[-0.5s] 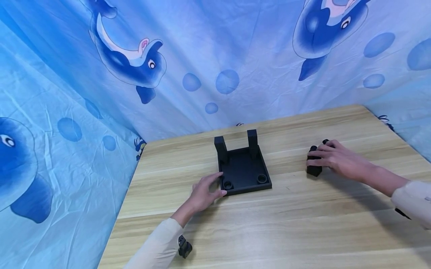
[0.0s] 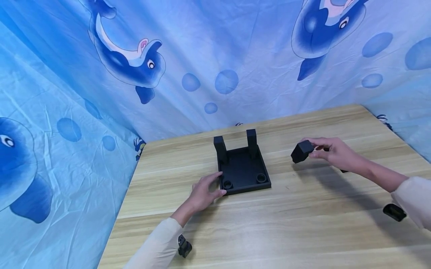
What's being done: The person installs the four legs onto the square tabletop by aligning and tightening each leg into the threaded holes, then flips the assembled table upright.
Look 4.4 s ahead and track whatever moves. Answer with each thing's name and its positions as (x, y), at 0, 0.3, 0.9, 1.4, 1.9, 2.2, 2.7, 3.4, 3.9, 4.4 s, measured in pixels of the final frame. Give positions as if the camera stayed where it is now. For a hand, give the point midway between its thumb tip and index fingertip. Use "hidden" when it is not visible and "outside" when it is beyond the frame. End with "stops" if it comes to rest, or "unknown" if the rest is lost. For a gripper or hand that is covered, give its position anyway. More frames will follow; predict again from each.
black square table leg: (301, 152) (300, 152) (293, 151) (275, 156) (266, 161) (264, 166) stops
right hand: (304, 149) (302, 147) (295, 146) (276, 150) (267, 154) (265, 159) (262, 161) (256, 165) (252, 162) (255, 163)

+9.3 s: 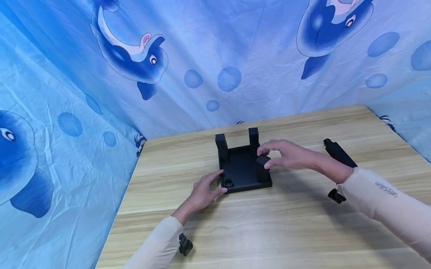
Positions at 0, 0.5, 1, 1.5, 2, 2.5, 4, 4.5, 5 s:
right hand: (258, 162) (256, 161) (258, 162) (258, 162) (281, 157) (301, 158) (348, 165) stops

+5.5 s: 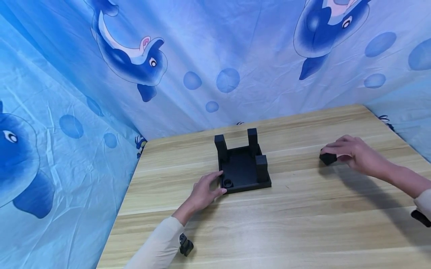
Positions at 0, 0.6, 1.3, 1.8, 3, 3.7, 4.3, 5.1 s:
black square table leg: (329, 156) (316, 146) (304, 143) (283, 142) (244, 145) (222, 169) (221, 173) (220, 173)
right hand: (331, 155) (321, 138) (307, 135) (284, 134) (244, 137) (219, 159) (217, 166) (217, 168)

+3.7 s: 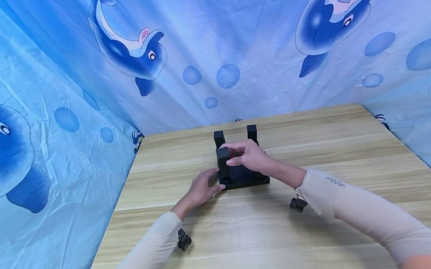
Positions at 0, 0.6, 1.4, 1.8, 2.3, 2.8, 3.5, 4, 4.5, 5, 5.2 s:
right hand: (219, 155) (217, 162) (217, 164) (215, 162) (214, 168) (214, 164) (216, 167) (213, 163) (217, 168) (215, 165) (216, 168)

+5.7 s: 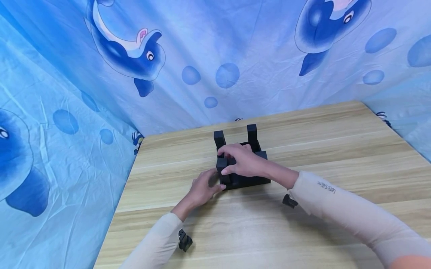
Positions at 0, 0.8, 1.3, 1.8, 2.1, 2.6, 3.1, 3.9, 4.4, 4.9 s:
left hand: (220, 178) (219, 178) (220, 178) (220, 178) (219, 178) (220, 178) (219, 178) (208, 172) (207, 167) (216, 168)
right hand: (216, 165) (216, 168) (217, 168) (214, 164) (215, 167) (215, 167) (215, 167) (241, 146) (258, 147) (266, 165)

